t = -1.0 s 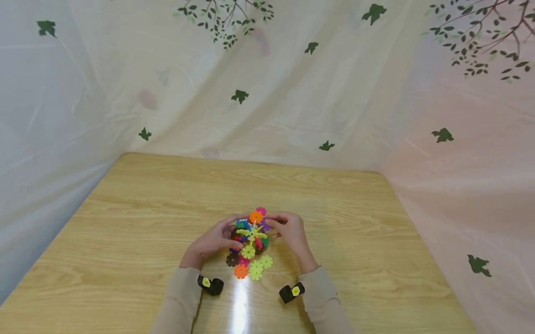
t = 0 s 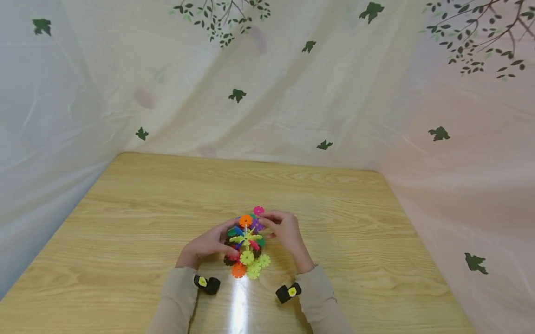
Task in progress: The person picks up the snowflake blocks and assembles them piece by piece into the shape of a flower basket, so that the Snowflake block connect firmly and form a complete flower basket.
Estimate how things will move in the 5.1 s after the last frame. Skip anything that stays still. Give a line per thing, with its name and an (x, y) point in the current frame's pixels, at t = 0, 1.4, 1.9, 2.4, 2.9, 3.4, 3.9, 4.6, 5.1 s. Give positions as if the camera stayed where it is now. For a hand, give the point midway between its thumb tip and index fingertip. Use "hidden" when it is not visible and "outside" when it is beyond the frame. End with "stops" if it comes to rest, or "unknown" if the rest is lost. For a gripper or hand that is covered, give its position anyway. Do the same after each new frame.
multicolored snowflake block basket: (245, 241) (235, 237) (237, 236) stops
yellow snowflake block: (265, 261) (262, 225) (256, 228) stops
purple snowflake block: (257, 225) (248, 219) (251, 218) (252, 219) stops
left hand: (243, 233) (232, 230) (235, 230) (238, 231) stops
right hand: (262, 218) (266, 223) (260, 225) stops

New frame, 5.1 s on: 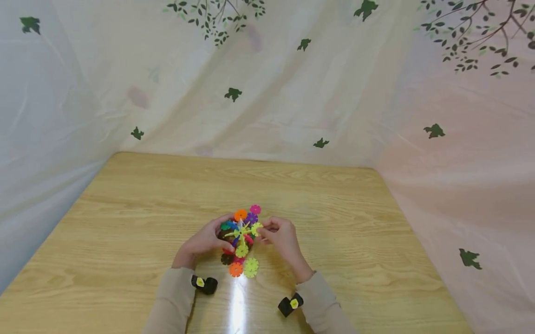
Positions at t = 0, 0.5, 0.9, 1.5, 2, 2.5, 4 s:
yellow snowflake block: (257, 229) (260, 223) (260, 225) (254, 223) (245, 211) (243, 210) (248, 215)
yellow snowflake block: (252, 265) (252, 265) (252, 265) (252, 265) (252, 265) (251, 263) (255, 225)
purple snowflake block: (252, 218) (253, 214) (251, 219) (245, 218) (233, 209) (232, 207) (237, 213)
right hand: (259, 228) (263, 221) (262, 221) (258, 221) (256, 244) (252, 261) (258, 222)

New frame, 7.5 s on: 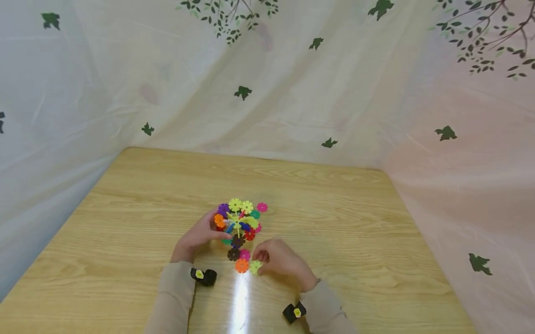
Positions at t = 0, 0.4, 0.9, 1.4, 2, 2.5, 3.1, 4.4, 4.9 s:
multicolored snowflake block basket: (237, 225) (240, 226) (243, 229) (243, 228) (245, 231) (244, 230) (249, 227) (227, 218) (216, 213)
yellow snowflake block: (235, 205) (239, 206) (243, 209) (244, 209) (249, 212) (249, 211) (251, 208) (214, 203) (203, 199)
yellow snowflake block: (247, 207) (251, 208) (255, 212) (255, 211) (260, 216) (260, 216) (261, 210) (224, 198) (213, 193)
yellow snowflake block: (256, 267) (265, 249) (263, 222) (263, 224) (265, 228) (263, 229) (268, 219) (237, 200) (224, 194)
purple snowflake block: (223, 210) (227, 211) (232, 213) (233, 212) (238, 214) (238, 213) (240, 212) (209, 215) (199, 211)
left hand: (233, 219) (237, 221) (242, 224) (242, 224) (244, 227) (244, 227) (245, 223) (222, 216) (211, 211)
right hand: (256, 268) (266, 244) (267, 220) (264, 222) (266, 226) (266, 228) (272, 216) (258, 228) (241, 257)

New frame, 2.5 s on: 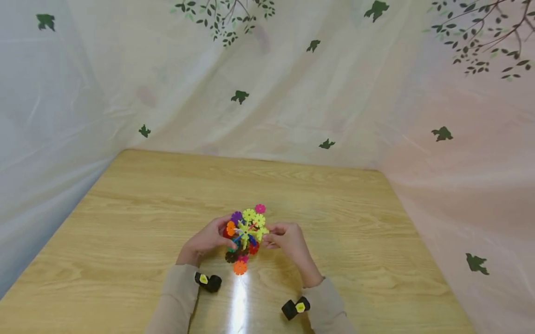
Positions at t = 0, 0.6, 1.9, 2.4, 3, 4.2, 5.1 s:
multicolored snowflake block basket: (243, 234) (249, 231) (226, 222) (214, 217) (225, 222) (245, 229) (249, 229)
yellow snowflake block: (248, 214) (250, 212) (212, 207) (201, 204) (212, 208) (236, 215) (237, 218)
yellow snowflake block: (259, 220) (260, 214) (223, 202) (211, 197) (223, 203) (245, 211) (246, 211)
yellow snowflake block: (262, 233) (267, 223) (235, 203) (223, 198) (234, 205) (257, 215) (258, 213)
orange snowflake block: (240, 267) (240, 267) (240, 267) (239, 266) (255, 231) (264, 225) (266, 221)
purple snowflake block: (237, 217) (239, 216) (207, 219) (196, 216) (207, 219) (230, 227) (235, 232)
left hand: (243, 231) (244, 227) (221, 220) (209, 216) (220, 220) (240, 225) (245, 227)
right hand: (265, 232) (271, 220) (257, 231) (240, 262) (254, 235) (265, 226) (267, 220)

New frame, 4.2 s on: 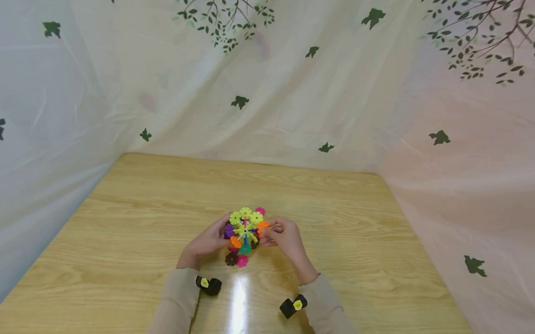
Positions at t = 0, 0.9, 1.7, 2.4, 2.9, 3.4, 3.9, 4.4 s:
multicolored snowflake block basket: (244, 232) (248, 232) (246, 238) (219, 227) (217, 225) (217, 225) (220, 228) (226, 230)
yellow snowflake block: (236, 218) (236, 221) (233, 234) (204, 224) (201, 222) (202, 222) (207, 224) (212, 227)
yellow snowflake block: (245, 213) (246, 214) (237, 223) (208, 213) (204, 212) (204, 212) (210, 214) (216, 216)
yellow snowflake block: (257, 218) (257, 216) (248, 220) (218, 207) (214, 206) (215, 207) (220, 210) (226, 212)
orange snowflake block: (263, 228) (266, 224) (260, 224) (230, 208) (227, 207) (228, 207) (232, 212) (238, 214)
purple snowflake block: (230, 230) (235, 235) (237, 248) (211, 236) (207, 234) (208, 235) (212, 237) (217, 240)
left hand: (239, 228) (245, 229) (244, 233) (216, 221) (212, 217) (213, 218) (216, 221) (222, 223)
right hand: (264, 229) (266, 223) (263, 222) (265, 228) (253, 228) (244, 229) (252, 225) (251, 221)

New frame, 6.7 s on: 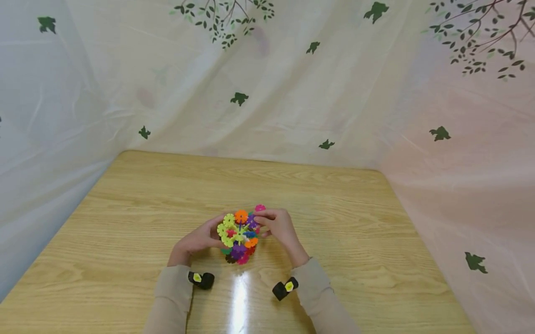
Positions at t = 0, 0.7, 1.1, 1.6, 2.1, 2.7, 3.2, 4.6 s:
multicolored snowflake block basket: (238, 235) (237, 235) (236, 234) (227, 231) (227, 231) (230, 229) (232, 229) (239, 230)
yellow snowflake block: (223, 229) (222, 229) (221, 228) (212, 226) (212, 226) (215, 224) (217, 225) (227, 226)
yellow snowflake block: (229, 220) (229, 220) (228, 218) (218, 216) (219, 216) (220, 214) (222, 215) (231, 216)
orange snowflake block: (241, 216) (240, 216) (239, 214) (230, 212) (230, 211) (231, 210) (233, 210) (242, 212)
purple snowflake block: (253, 222) (252, 222) (251, 219) (241, 218) (241, 217) (242, 213) (245, 215) (253, 217)
purple snowflake block: (239, 250) (238, 249) (237, 248) (229, 245) (229, 245) (233, 242) (234, 244) (243, 245)
left hand: (235, 230) (235, 229) (233, 228) (223, 226) (223, 226) (225, 223) (227, 225) (233, 226)

